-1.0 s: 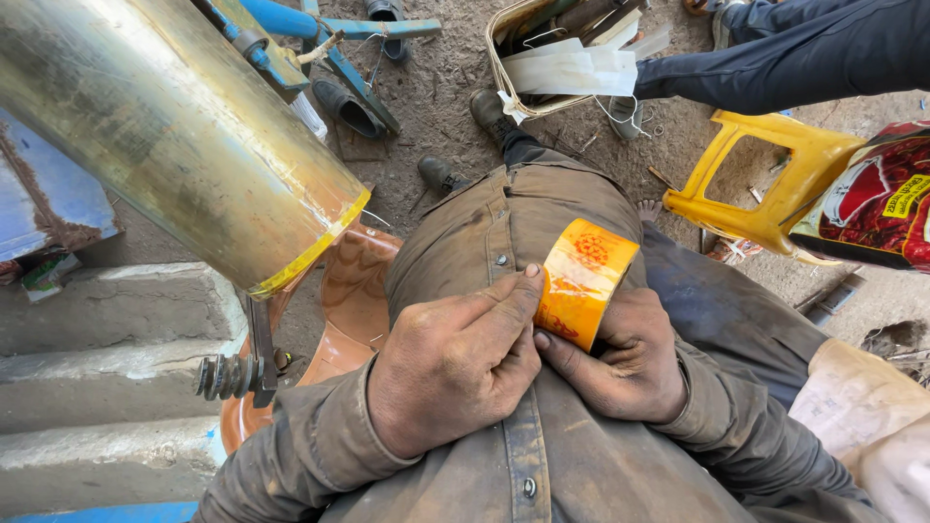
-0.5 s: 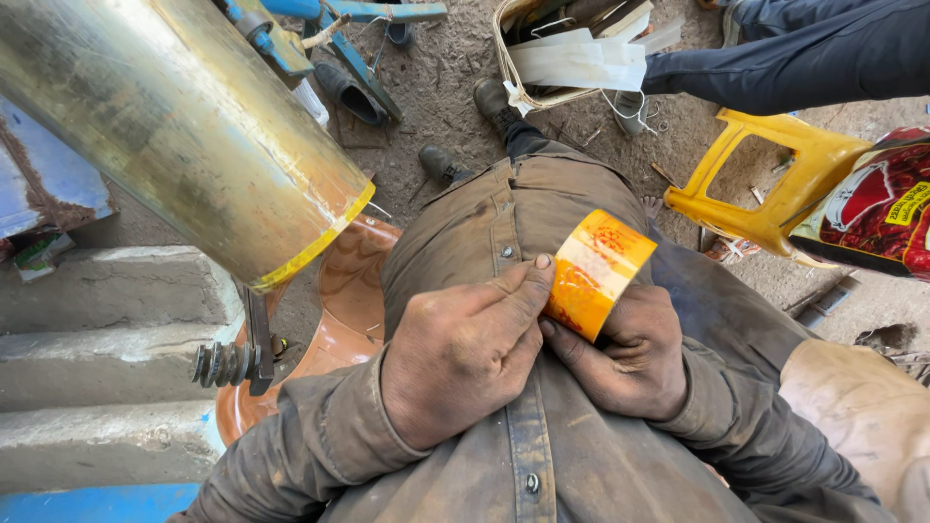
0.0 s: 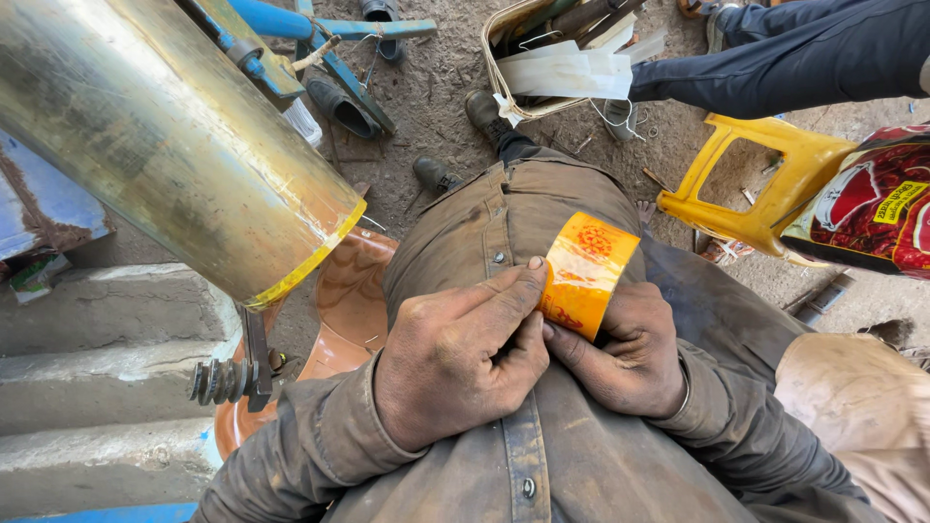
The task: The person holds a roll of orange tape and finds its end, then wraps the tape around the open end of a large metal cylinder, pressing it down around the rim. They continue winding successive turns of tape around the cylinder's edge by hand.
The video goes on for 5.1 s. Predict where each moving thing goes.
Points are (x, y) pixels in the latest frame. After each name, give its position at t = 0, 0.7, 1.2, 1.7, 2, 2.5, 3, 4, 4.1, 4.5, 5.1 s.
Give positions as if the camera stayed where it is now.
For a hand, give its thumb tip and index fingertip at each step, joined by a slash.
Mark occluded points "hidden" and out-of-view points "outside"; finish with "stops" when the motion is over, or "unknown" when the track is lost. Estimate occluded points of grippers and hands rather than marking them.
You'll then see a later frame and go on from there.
roll of orange tape: (587, 275) (584, 271) (578, 245) (598, 271) (583, 278) (468, 261) (427, 252) (420, 179) (425, 173) (423, 158) (453, 145)
left hand: (529, 321)/(542, 263) (522, 302)/(514, 289) (485, 267)/(474, 260) (526, 304)/(516, 191) (521, 275)/(515, 238) (382, 268)/(379, 271) (297, 336)/(307, 328) (244, 278)/(259, 273) (242, 269)/(259, 270) (255, 250)/(265, 255) (266, 295)/(214, 277)
right hand: (550, 330)/(543, 303) (537, 319)/(533, 291) (598, 287)/(611, 196) (624, 229)/(568, 191) (599, 219)/(547, 203) (525, 261)/(543, 229) (460, 236)/(500, 182) (475, 154)/(501, 121) (477, 145)/(508, 118) (471, 136)/(498, 122) (469, 147)/(482, 131)

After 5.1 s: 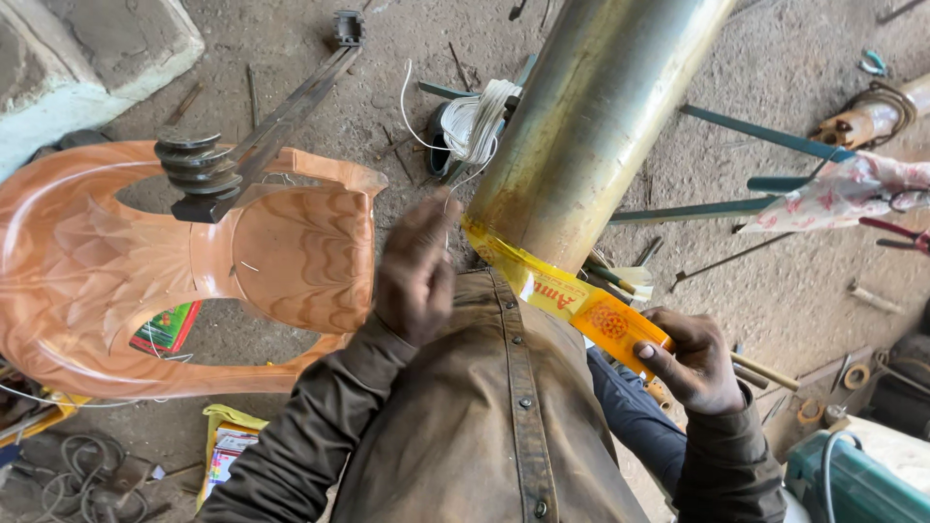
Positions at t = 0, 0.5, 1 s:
left hand: (445, 249)/(451, 209) (478, 239)/(461, 189) (485, 235)/(479, 199)

